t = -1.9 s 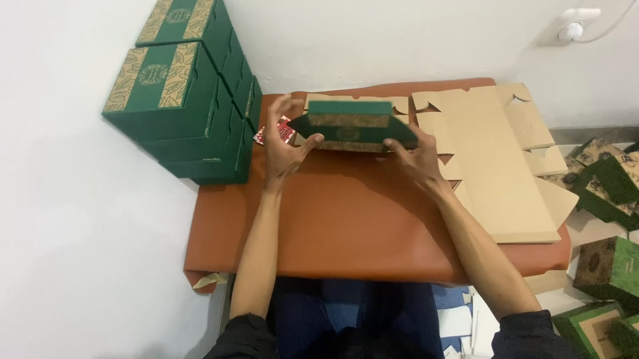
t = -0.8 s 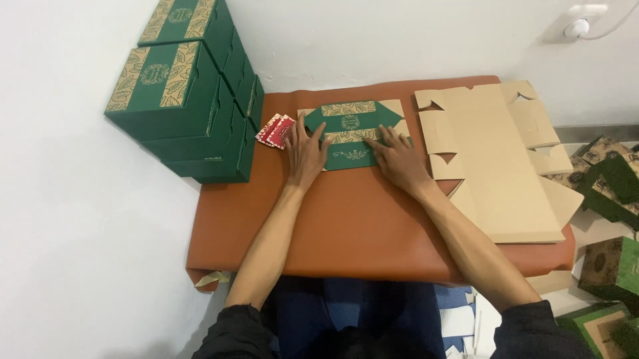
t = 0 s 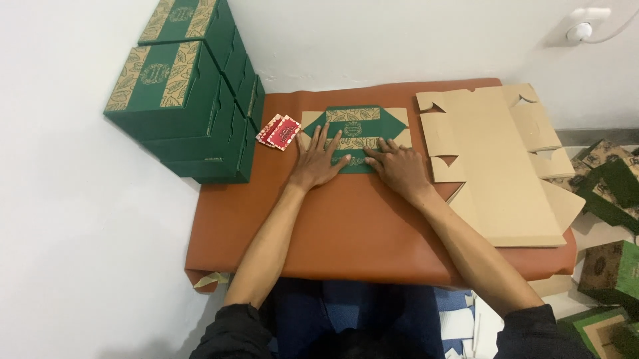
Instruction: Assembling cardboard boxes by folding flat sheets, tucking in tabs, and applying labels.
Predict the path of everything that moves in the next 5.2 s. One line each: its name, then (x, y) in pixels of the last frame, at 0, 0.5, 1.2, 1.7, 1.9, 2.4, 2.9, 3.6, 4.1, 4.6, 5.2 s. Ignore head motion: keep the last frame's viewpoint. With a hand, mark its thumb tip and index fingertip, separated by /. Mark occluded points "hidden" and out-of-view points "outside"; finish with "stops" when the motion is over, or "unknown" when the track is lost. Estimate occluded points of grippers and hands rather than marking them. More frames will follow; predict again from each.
green and brown folding cardboard box: (354, 140) (354, 140) (352, 139) (355, 143) (356, 145) (355, 152) (356, 157) (354, 181) (359, 164) (359, 163) (370, 139)
left hand: (351, 157)/(342, 133) (336, 146)/(319, 121) (334, 149)/(319, 111) (330, 150)/(327, 138) (331, 149)/(322, 154) (311, 162)/(334, 163) (347, 160)/(342, 155) (336, 190)/(345, 179) (338, 170)/(327, 120) (342, 163)/(318, 125) (355, 156)/(350, 141)
right hand: (367, 158)/(364, 149) (379, 149)/(385, 125) (376, 152)/(405, 98) (385, 146)/(398, 134) (386, 153)/(396, 147) (413, 167)/(379, 164) (387, 155)/(374, 162) (375, 151)/(372, 133) (390, 147)/(379, 144) (394, 144)/(382, 147) (415, 131)/(398, 129)

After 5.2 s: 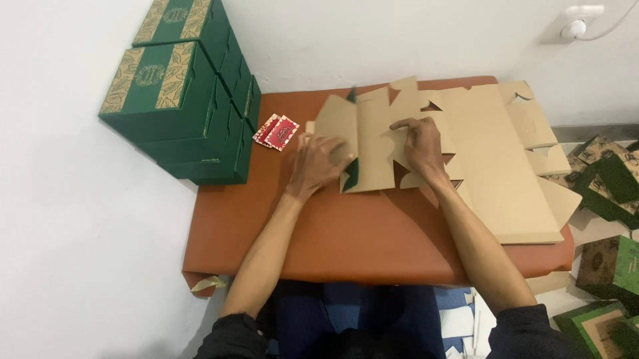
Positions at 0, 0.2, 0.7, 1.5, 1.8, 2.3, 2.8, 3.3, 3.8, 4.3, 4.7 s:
green and brown folding cardboard box: (367, 140) (370, 139) (359, 149) (349, 149) stops
left hand: (353, 156)/(347, 142) (371, 174)/(357, 143) (324, 149)/(343, 140) (315, 132)/(315, 106) (341, 190)/(341, 167) (341, 196)/(344, 179) (337, 194)/(346, 178) (313, 146)/(303, 170) (343, 164)/(343, 171) (352, 167)/(351, 171) (318, 181)/(306, 180)
right hand: (413, 131)/(395, 129) (408, 133)/(398, 133) (374, 173)/(372, 171) (364, 183)/(370, 162) (374, 199)/(372, 168) (374, 158)/(394, 163) (370, 154)/(363, 147) (354, 176)/(356, 175) (356, 187)/(358, 180) (349, 189)/(355, 179) (382, 173)/(394, 174)

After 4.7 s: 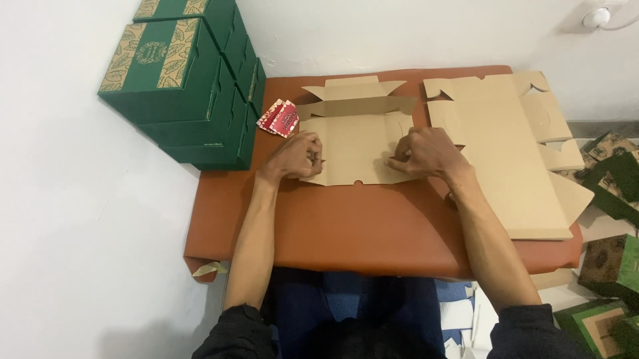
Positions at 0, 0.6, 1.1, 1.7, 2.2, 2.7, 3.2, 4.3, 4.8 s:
green and brown folding cardboard box: (356, 134) (355, 131) (357, 129) (358, 131) (357, 132) (357, 139) (353, 143) stops
left hand: (322, 169)/(311, 168) (333, 153)/(339, 149) (351, 152)/(356, 129) (355, 163)/(356, 141) (356, 160)/(360, 160) (358, 189)/(361, 174) (345, 205)/(362, 177) (319, 144)/(317, 133) (315, 130)/(312, 131)
right hand: (389, 163)/(401, 164) (373, 150)/(382, 152) (359, 155)/(357, 133) (372, 141)/(371, 128) (394, 131)/(389, 127) (398, 123)/(395, 129) (391, 131)/(382, 110) (369, 168)/(369, 150) (371, 165)/(368, 148)

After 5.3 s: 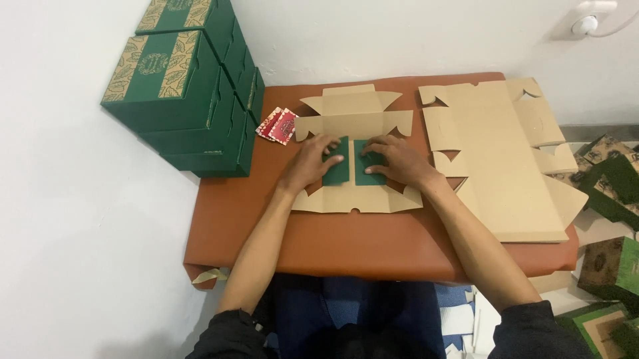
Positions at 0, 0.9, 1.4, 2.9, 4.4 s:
green and brown folding cardboard box: (352, 153) (352, 154) (350, 153) (387, 127) (379, 128)
left hand: (340, 161)/(339, 144) (322, 165)/(318, 154) (307, 155)/(313, 137) (332, 174)/(343, 165) (357, 158)/(352, 153)
right hand: (365, 172)/(365, 154) (397, 133)/(412, 103) (422, 101)/(403, 104) (383, 151)/(382, 148) (367, 160)/(364, 148)

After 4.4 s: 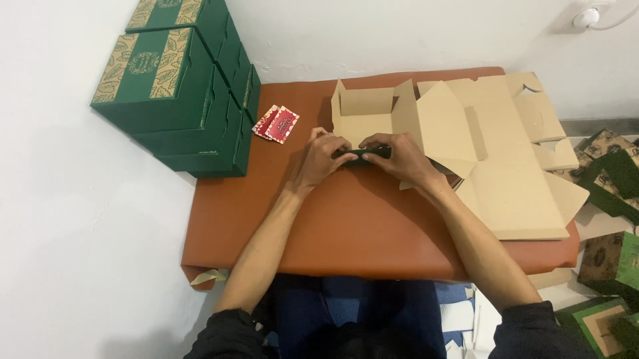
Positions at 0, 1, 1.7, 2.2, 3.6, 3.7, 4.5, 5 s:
green and brown folding cardboard box: (377, 126) (378, 127) (376, 124) (374, 125) (359, 143) (360, 143) (346, 127) (348, 124)
left hand: (355, 156)/(350, 150) (355, 156)/(354, 150) (355, 157)/(355, 151) (356, 158)/(355, 151) (322, 175)/(348, 156) (338, 180)/(350, 163) (353, 152)/(352, 151) (353, 157)/(359, 142)
right hand: (366, 158)/(362, 146) (409, 163)/(398, 150) (382, 153)/(385, 147) (378, 157)/(384, 151) (411, 126)/(398, 117) (407, 123)/(400, 116) (396, 162)/(385, 160) (381, 147)/(384, 141)

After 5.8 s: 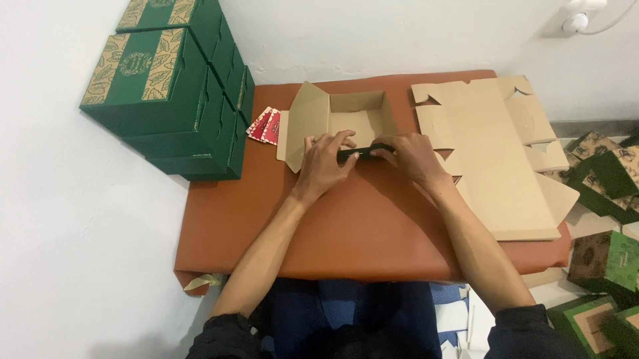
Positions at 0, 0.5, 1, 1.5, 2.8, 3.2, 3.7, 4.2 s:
left hand: (354, 154)/(355, 136) (317, 159)/(349, 151) (342, 150)/(342, 144) (342, 149)/(346, 141) (346, 148)/(347, 143) (350, 151)/(348, 144) (348, 148)/(357, 142) (346, 155)/(352, 155)
right hand: (377, 152)/(376, 147) (372, 156)/(377, 149) (370, 155)/(373, 144) (368, 155)/(371, 143) (368, 158)/(372, 150) (368, 156)/(372, 148) (367, 154)/(370, 144) (388, 117)/(387, 114)

